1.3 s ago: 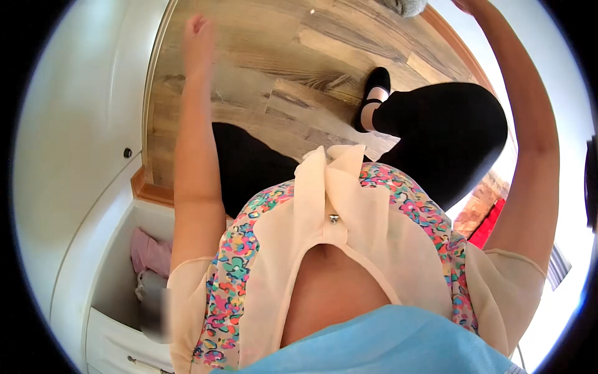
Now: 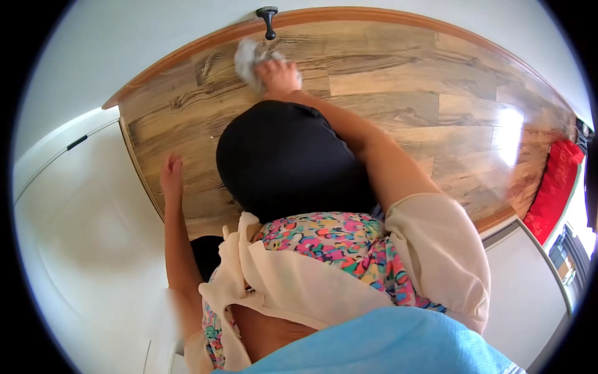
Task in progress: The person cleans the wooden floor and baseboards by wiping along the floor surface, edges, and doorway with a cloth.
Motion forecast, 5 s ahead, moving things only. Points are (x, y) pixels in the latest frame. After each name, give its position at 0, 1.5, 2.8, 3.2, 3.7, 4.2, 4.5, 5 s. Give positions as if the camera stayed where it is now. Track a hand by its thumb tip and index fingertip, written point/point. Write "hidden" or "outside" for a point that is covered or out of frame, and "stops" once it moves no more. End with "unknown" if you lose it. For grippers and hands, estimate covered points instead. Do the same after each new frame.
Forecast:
gray cleaning cloth: (252, 60) (428, 32) (225, 58) (289, 24) (315, 31) (208, 58) (270, 47) (263, 47)
left hand: (177, 161)/(174, 153) (184, 196)/(181, 188) (207, 196)/(203, 186) (205, 196)/(202, 188) (202, 196)/(197, 188) (207, 208)/(201, 198) (209, 210)/(204, 200) (211, 212)/(208, 202)
right hand: (263, 92)/(263, 69) (436, 24)/(434, 23) (246, 48)/(218, 40) (308, 25)/(297, 1) (319, 36)/(330, 19) (222, 63)/(224, 37) (265, 51)/(287, 35) (264, 50)/(285, 28)

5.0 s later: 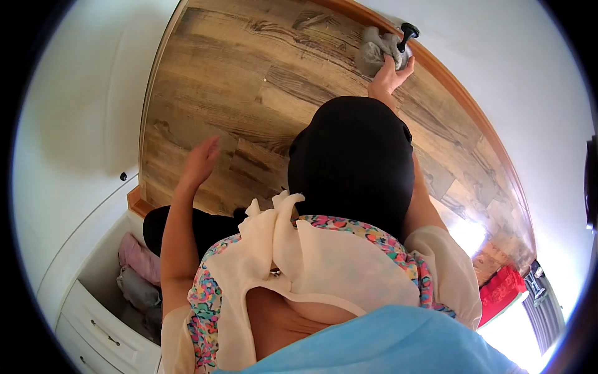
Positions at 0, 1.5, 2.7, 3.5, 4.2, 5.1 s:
gray cleaning cloth: (377, 50) (358, 27) (357, 23) (360, 31) (362, 26) (364, 31)
right hand: (384, 53)/(407, 53) (363, 24)/(403, 32) (367, 19)/(398, 28) (361, 30)/(396, 28) (372, 25)/(403, 32) (396, 34)/(396, 35)

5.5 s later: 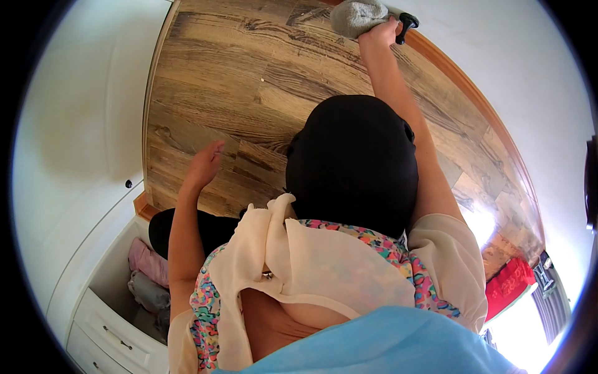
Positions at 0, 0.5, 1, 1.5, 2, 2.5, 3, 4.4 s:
gray cleaning cloth: (358, 17) (360, 12) (362, 21) (396, 78) (323, 35) (404, 70) (253, 109) (307, 18)
left hand: (216, 155)/(221, 143) (214, 158)/(219, 145) (217, 153)/(221, 142) (217, 153)/(220, 140) (217, 153)/(220, 141) (212, 151)/(214, 143) (217, 142)/(216, 128) (191, 142)/(168, 121)
right hand: (394, 18)/(386, 13) (403, 13)/(386, 0) (391, 21)/(381, 15) (418, 70)/(421, 73) (322, 35)/(338, 24) (422, 85)/(420, 78) (275, 104)/(260, 87) (298, 4)/(308, 8)

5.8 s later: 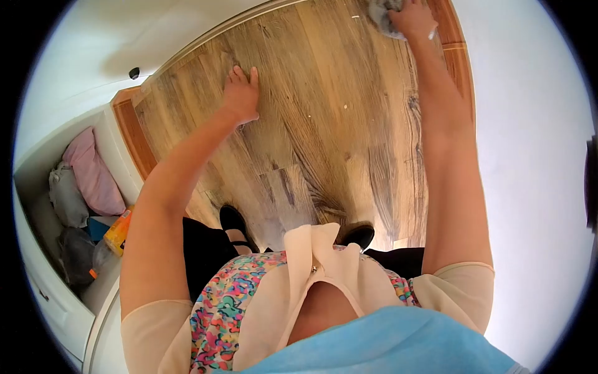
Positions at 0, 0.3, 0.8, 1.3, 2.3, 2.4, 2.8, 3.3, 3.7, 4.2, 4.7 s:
gray cleaning cloth: (385, 16) (306, 41) (426, 73) (299, 83) (420, 130) (412, 128) (372, 120) (458, 10) (434, 32) (453, 141) (416, 174)
left hand: (254, 115)/(252, 68) (253, 116)/(253, 70) (254, 116)/(254, 68) (251, 113)/(252, 73) (255, 109)/(252, 81) unknown
right hand: (394, 13)/outside (308, 43)/(312, 29) (420, 76)/(434, 67) (325, 78)/(332, 64) (413, 108)/(422, 92) unknown

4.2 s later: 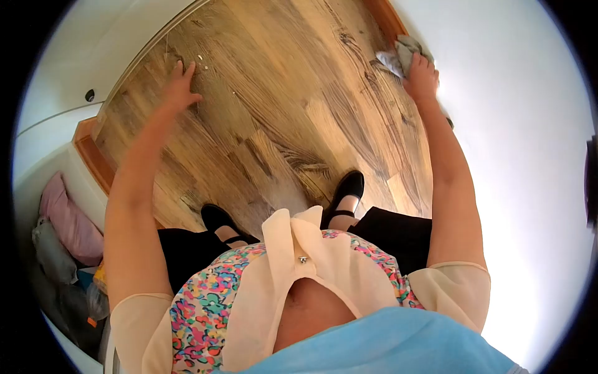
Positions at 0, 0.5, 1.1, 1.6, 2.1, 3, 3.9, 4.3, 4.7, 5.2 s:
gray cleaning cloth: (402, 56) (383, 106) (408, 107) (402, 74) outside outside (409, 144) (417, 78) (424, 102) (405, 115)
left hand: (198, 97)/(189, 61) (172, 87)/(166, 64) (184, 98)/(178, 71) (189, 112)/(169, 70) (190, 110)/(171, 69) (190, 110)/(171, 70) (167, 85)/(158, 61) (190, 92)/(190, 61) (202, 134)/(203, 106) (190, 144)/(194, 119)
right hand: (407, 76)/(417, 54) (385, 101)/(388, 93) (407, 113)/(417, 109) (410, 85)/(402, 72) outside (369, 8)/(366, 0) (414, 141)/(413, 128) (420, 96)/(421, 77) (420, 111)/(434, 108) (405, 133)/(412, 123)

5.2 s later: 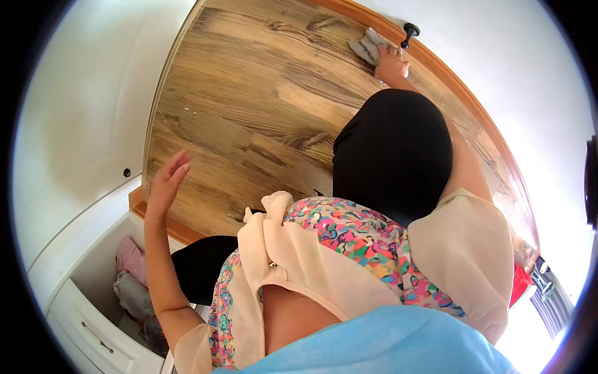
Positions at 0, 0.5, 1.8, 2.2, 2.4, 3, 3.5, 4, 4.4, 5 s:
gray cleaning cloth: (370, 48) (390, 56) (368, 68) (368, 63) (366, 63) (369, 65) (364, 64) (366, 65) (368, 64) (375, 65)
left hand: (186, 166)/(185, 151) (194, 159)/(195, 144) (194, 162)/(194, 147) (198, 163)/(197, 148) (199, 163)/(198, 148) (197, 167)/(197, 153) (197, 169)/(197, 155) (198, 165)/(198, 152) (193, 171)/(195, 158) (192, 171)/(193, 159)
right hand: (381, 64)/(382, 50) (397, 52)/(411, 53) (401, 46)/(402, 47) (378, 39)/(398, 32) (375, 31)/(397, 33) (380, 30)/(404, 31) (372, 31)/(396, 28) (378, 33)/(402, 32) (381, 40)/(403, 33) (392, 48)/(401, 32)

